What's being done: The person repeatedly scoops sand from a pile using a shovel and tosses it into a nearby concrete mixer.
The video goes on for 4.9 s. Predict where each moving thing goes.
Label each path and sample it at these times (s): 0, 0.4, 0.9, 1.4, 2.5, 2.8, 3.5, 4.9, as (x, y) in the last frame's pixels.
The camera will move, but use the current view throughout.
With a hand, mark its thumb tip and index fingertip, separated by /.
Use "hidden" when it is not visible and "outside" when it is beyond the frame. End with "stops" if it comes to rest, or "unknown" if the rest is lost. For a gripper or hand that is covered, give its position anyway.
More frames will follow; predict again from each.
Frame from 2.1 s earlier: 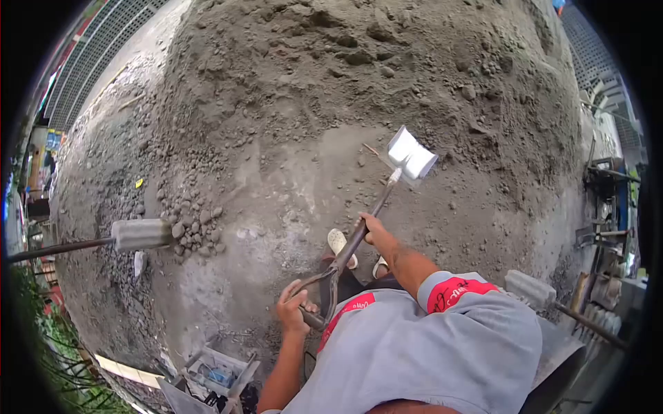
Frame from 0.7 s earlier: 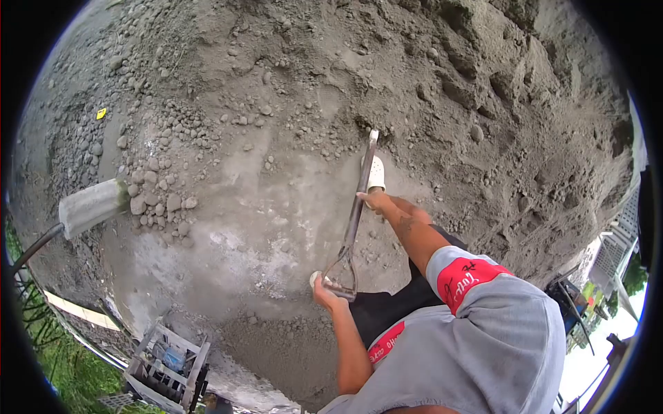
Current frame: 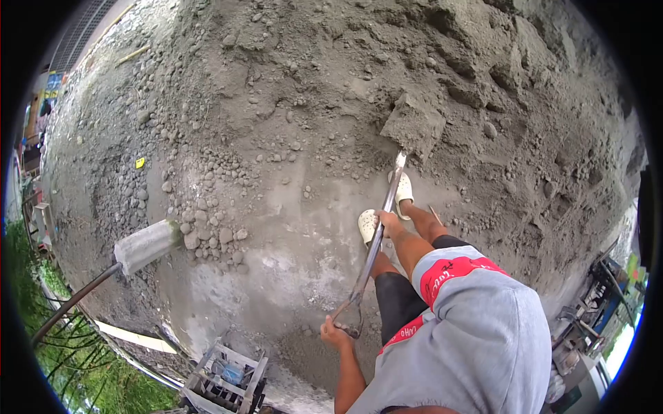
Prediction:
metal shovel with D-handle: (381, 225) (390, 254) (461, 342) outside (364, 342) (345, 299) (315, 227) (464, 333)
left hand: (327, 317)/(334, 324) (281, 345)/(287, 351) (350, 383)/(348, 388) outside (345, 402)/(340, 394) (340, 355)/(333, 344) (283, 282)/(282, 283) (346, 372)/(338, 371)
right hand: (376, 211)/(376, 213) (374, 251)/(376, 253) (453, 324)/(452, 325) outside (356, 344)/(359, 340) (342, 314)/(345, 315) (356, 230)/(368, 229) (463, 311)/(462, 314)

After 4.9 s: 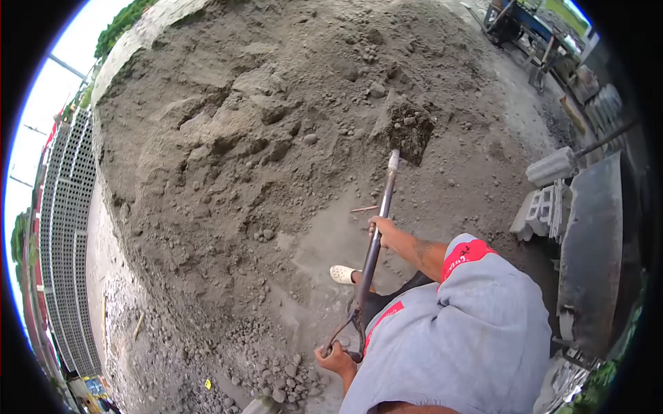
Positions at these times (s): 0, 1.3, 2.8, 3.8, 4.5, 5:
metal shovel with D-handle: (379, 226) (433, 238) (178, 187) (217, 196) (265, 229) (511, 167)
left hand: (335, 341)/(328, 345) (391, 357)/(378, 348) (179, 210)/(179, 213) (212, 258)/(208, 262) (217, 318)/(213, 319) (372, 193)/(364, 190)
right hand: (369, 220)/(372, 222) (419, 188)/(425, 191) (184, 203)/(184, 199) (218, 194)/(219, 194) (256, 227)/(259, 228) (515, 149)/(511, 157)

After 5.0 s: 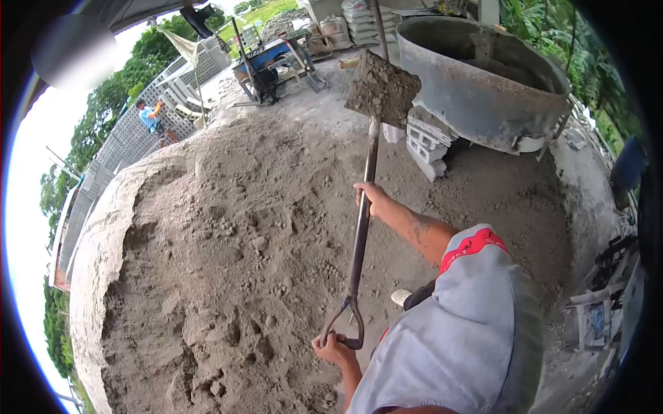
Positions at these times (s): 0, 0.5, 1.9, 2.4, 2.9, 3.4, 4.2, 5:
metal shovel with D-handle: (366, 202) (440, 131) outside outside outside outside outside (308, 246)
left hand: (331, 333)/(326, 337) (419, 210)/(405, 196) outside outside outside outside outside (288, 375)/(297, 376)
right hand: (355, 183)/(360, 191) (430, 111)/(432, 119) outside outside (307, 358)/(307, 350) (282, 371)/(289, 366) outside (297, 239)/(300, 242)

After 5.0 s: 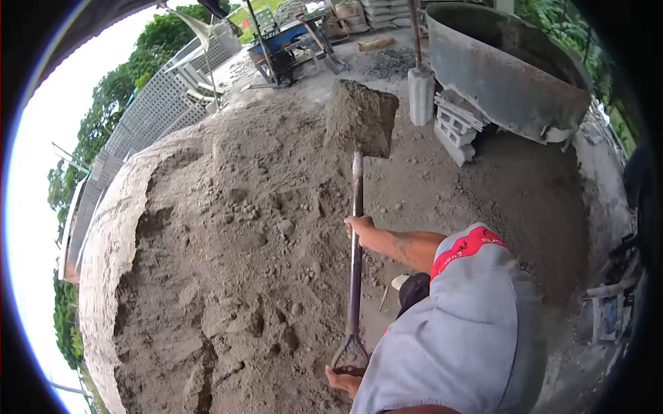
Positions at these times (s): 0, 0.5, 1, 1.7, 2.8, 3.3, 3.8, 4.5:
metal shovel with D-handle: (356, 228) (477, 156) (405, 394) outside outside outside (364, 392) (213, 328)
left hand: (330, 369)/(340, 370) (528, 241)/(505, 203) outside outside outside outside outside (225, 344)/(225, 345)
right hand: (346, 220)/(350, 223) (451, 120)/(449, 124) (386, 372)/(388, 371) outside outside (403, 403)/(398, 394) (350, 374)/(359, 388) (222, 347)/(226, 338)

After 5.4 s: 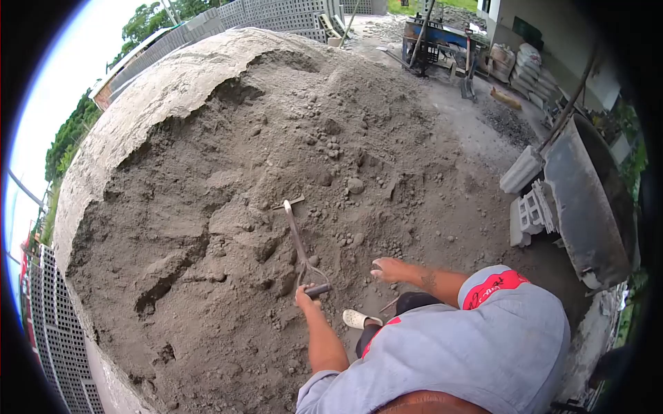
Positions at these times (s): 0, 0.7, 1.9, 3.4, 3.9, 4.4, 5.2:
metal shovel with D-handle: (298, 245) (338, 267) (355, 272) (500, 307) outside outside outside
left hand: (302, 284)/(300, 283) (347, 308)/(342, 308) (345, 363)/(339, 363) (514, 367)/(504, 370) outside outside outside
right hand: (373, 273)/(375, 262) (444, 282)/(446, 281) (349, 277)/(350, 277) (476, 261)/(480, 262) outside outside outside/(279, 411)

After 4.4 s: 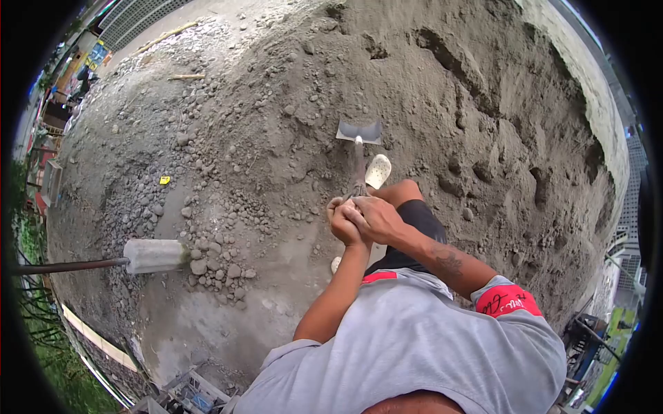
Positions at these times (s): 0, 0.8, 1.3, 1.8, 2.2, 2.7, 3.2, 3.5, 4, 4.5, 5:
metal shovel with D-handle: (358, 169) (354, 147) (334, 161) (328, 159) (327, 172) (358, 226) (515, 391) outside (443, 394) (357, 368) (307, 209)
left hand: (342, 206)/(338, 200) (341, 180)/(339, 186) (303, 217)/(302, 219) (283, 216)/(277, 219) (268, 242)/(265, 242) (240, 254)/(239, 253) (511, 315)/(511, 314) unknown
right hand: (350, 208)/(350, 207) (387, 187)/(387, 183) (411, 168)/(416, 177) (331, 142)/(333, 148) (325, 165)/(326, 166) (361, 215)/(362, 219) (522, 394)/(519, 394) outside (445, 349)/(445, 348) (338, 320)/(339, 320) (294, 235)/(302, 232)

